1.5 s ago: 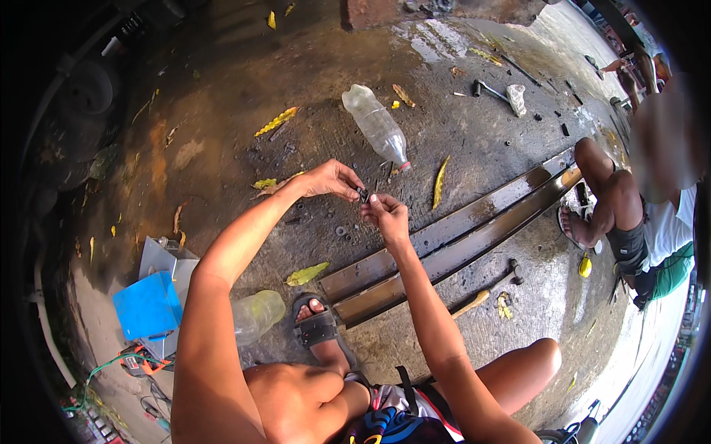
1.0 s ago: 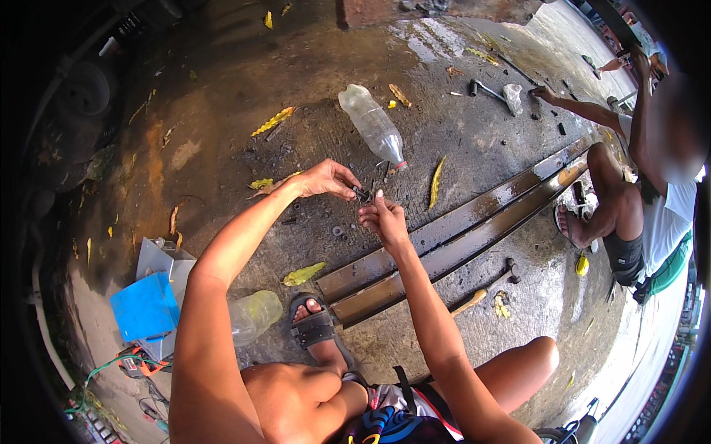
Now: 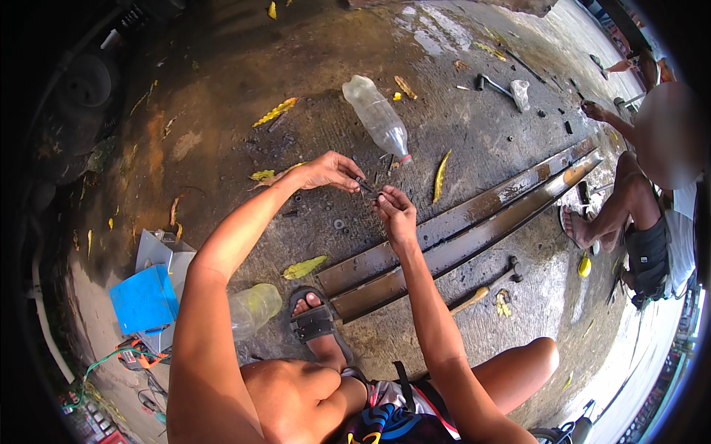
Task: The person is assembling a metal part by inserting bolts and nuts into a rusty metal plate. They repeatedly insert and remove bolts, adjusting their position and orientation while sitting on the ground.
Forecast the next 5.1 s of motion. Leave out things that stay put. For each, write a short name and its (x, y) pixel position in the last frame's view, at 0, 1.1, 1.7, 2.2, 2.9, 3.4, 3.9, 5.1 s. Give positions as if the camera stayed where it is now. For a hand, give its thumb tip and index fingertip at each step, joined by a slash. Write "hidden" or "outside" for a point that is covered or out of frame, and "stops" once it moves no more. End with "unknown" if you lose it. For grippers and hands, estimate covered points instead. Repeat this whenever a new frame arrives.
black bolt: (366, 185) (338, 178) (364, 195) (379, 187) (395, 172) (399, 161) (452, 145) hidden
metal washer: (380, 195) (376, 199) (374, 191) (390, 194) (393, 174) (403, 168) (451, 148) hidden
left hand: (355, 185)/(362, 180) (334, 176)/(333, 174) (352, 196)/(357, 188) (367, 185)/(371, 179) (384, 167)/(398, 164) (391, 153)/(405, 160) (395, 68)/outside (378, 8)/outside
right hand: (383, 195)/(382, 190) (367, 204)/(369, 202) (378, 195)/(374, 202) (396, 190)/(393, 200) (393, 183)/(401, 167) (396, 175)/(409, 154) (449, 152)/(451, 159) unknown

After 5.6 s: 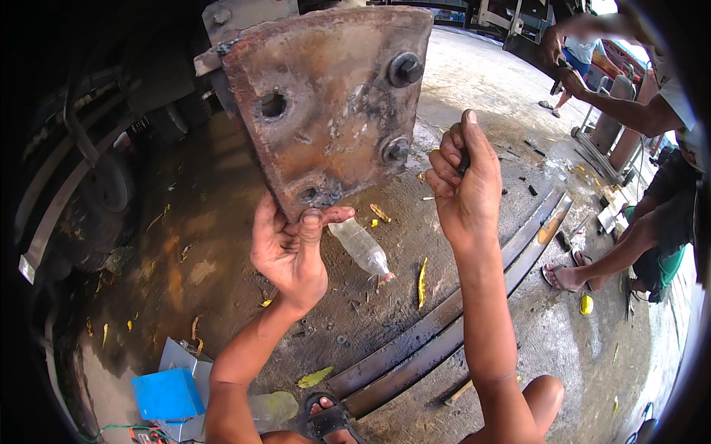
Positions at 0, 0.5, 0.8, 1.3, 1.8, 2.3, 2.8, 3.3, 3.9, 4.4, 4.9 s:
black bolt: (463, 162) (479, 57) (457, 47) (432, 32) hidden hidden hidden hidden hidden hidden hidden
rusty metal plate: (333, 111) (341, 118) (330, 125) (325, 118) (339, 133) (359, 114) (340, 131) (358, 120) (353, 119) (357, 120) (358, 123)
left hand: (308, 213)/(283, 174) (323, 230)/(279, 178) (323, 228)/(282, 177) (305, 214)/(273, 192) (317, 207)/(289, 178) (325, 211)/(323, 190) (356, 176)/(352, 155) (365, 154)/(356, 139) (369, 151)/(359, 143) (367, 151)/(356, 137) (368, 151)/(352, 137)
right hand: (477, 113)/(454, 131) (426, 27)/(435, 33) (403, 27)/(416, 32) (394, 23)/(390, 18) (423, 19)/(423, 26) (382, 303)/(387, 305) (375, 287)/(378, 277) (404, 153)/(423, 173) (409, 156)/(420, 162) (401, 154)/(416, 176) (402, 70)/(425, 107)

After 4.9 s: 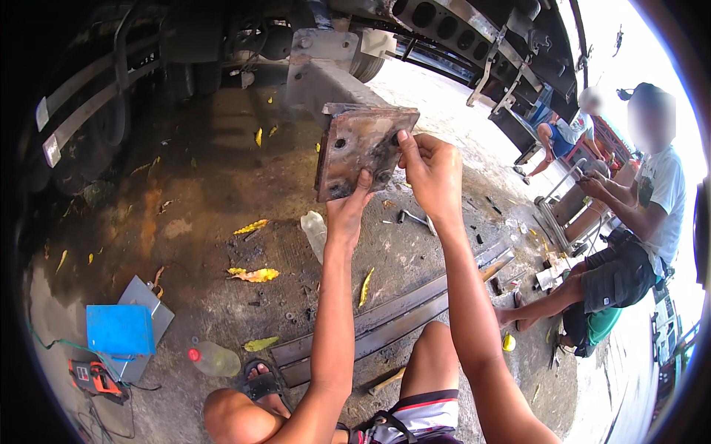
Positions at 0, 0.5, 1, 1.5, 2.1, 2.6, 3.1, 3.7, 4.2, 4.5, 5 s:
left hand: (365, 171)/(356, 159) (315, 154)/(324, 143) (364, 73)/(365, 67) (367, 130)/(368, 139) (383, 128)/(372, 133) (390, 126)/(389, 134) (391, 125)/(390, 139) (394, 127)/(396, 138) (384, 126)/(395, 131) (383, 129)/(394, 138) (372, 133)/(379, 144)
right hand: (401, 135)/(406, 156) (395, 145)/(407, 152) (395, 150)/(404, 161) (384, 145)/(388, 160) (378, 146)/(391, 150) (391, 156)/(401, 164) (388, 156)/(399, 164) (389, 157)/(402, 167) (386, 160)/(399, 168) (381, 160)/(395, 168) (376, 162)/(391, 166)

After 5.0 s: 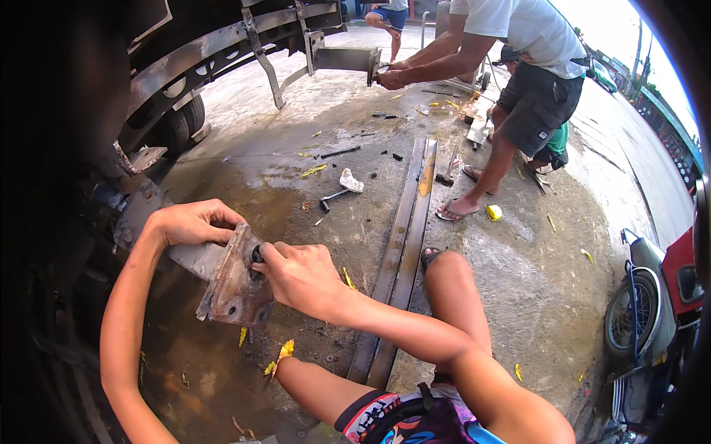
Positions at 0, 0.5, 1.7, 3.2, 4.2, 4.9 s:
black bolt with washer: (259, 255) (259, 253) (257, 254) (265, 258) (296, 250) (266, 283)
left hand: (238, 242)/(250, 235) (230, 246)/(246, 235) (235, 249)/(245, 236) (210, 349)/(208, 339) (266, 314)/(255, 329) (254, 315)/(242, 315)
right hand: (263, 267)/(274, 258) (259, 267)/(272, 261) (259, 268)/(271, 261) (264, 268)/(277, 262) (293, 257)/(297, 249) (270, 300)/(274, 283)

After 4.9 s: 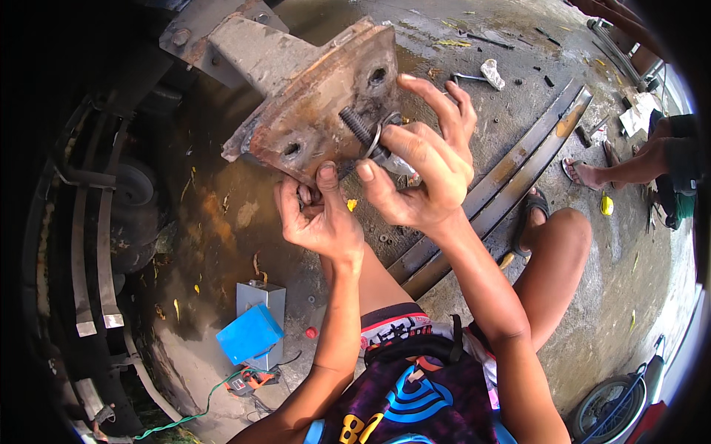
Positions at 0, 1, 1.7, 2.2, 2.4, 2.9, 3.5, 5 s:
black bolt with washer: (366, 133) (305, 162) (312, 169) (309, 160) (309, 159) (300, 172) (302, 159) (288, 155)
rusty metal plate: (328, 109) (352, 105) (328, 101) (333, 106) (332, 106) (328, 107) (324, 95) (332, 112)
black nut: (302, 200) hidden (245, 209) (259, 210) (237, 188) (253, 188) (250, 196) hidden
left hand: (325, 169)/(308, 163) (325, 180)/(311, 169) (291, 154)/(264, 156) (300, 168)/(272, 156) (291, 150)/(257, 146) (275, 144)/(279, 155) (256, 156)/(277, 146) (319, 215)/(350, 216)
right hand: (360, 162)/(379, 137) (311, 184)/(335, 199) (321, 189)/(351, 188) (320, 179)/(346, 182) (318, 179)/(348, 186) (292, 196)/(306, 131) (311, 167)/(314, 145) (352, 243)/(351, 233)

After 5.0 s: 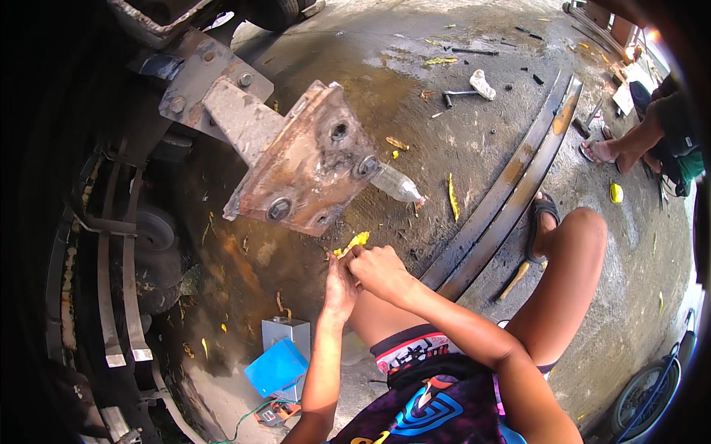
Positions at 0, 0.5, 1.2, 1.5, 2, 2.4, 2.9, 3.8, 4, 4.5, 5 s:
rusty metal plate: (314, 166) (314, 166) (303, 159) (303, 156) (310, 163) (331, 162) (344, 157) (349, 154) (337, 153) (309, 154) (307, 153)
left hand: (329, 251)/(360, 249) (345, 257)/(353, 245) (298, 232)/(302, 220) (276, 226)/(277, 208) (261, 194)/(255, 169) (263, 200)/(263, 170) (280, 194)/(281, 173) (282, 169)/(288, 155) (278, 191)/(280, 166) (269, 195)/(263, 168) (254, 203)/(256, 167)
right hand: (363, 274)/(361, 265) (367, 254)/(359, 250) (291, 218)/(344, 85) (299, 214)/(351, 86) (349, 188)/(352, 89) (351, 188)/(365, 85) (315, 211)/(386, 85) (318, 209)/(394, 81) (306, 211)/(380, 85) (290, 219)/(365, 90) (288, 219)/(364, 89)

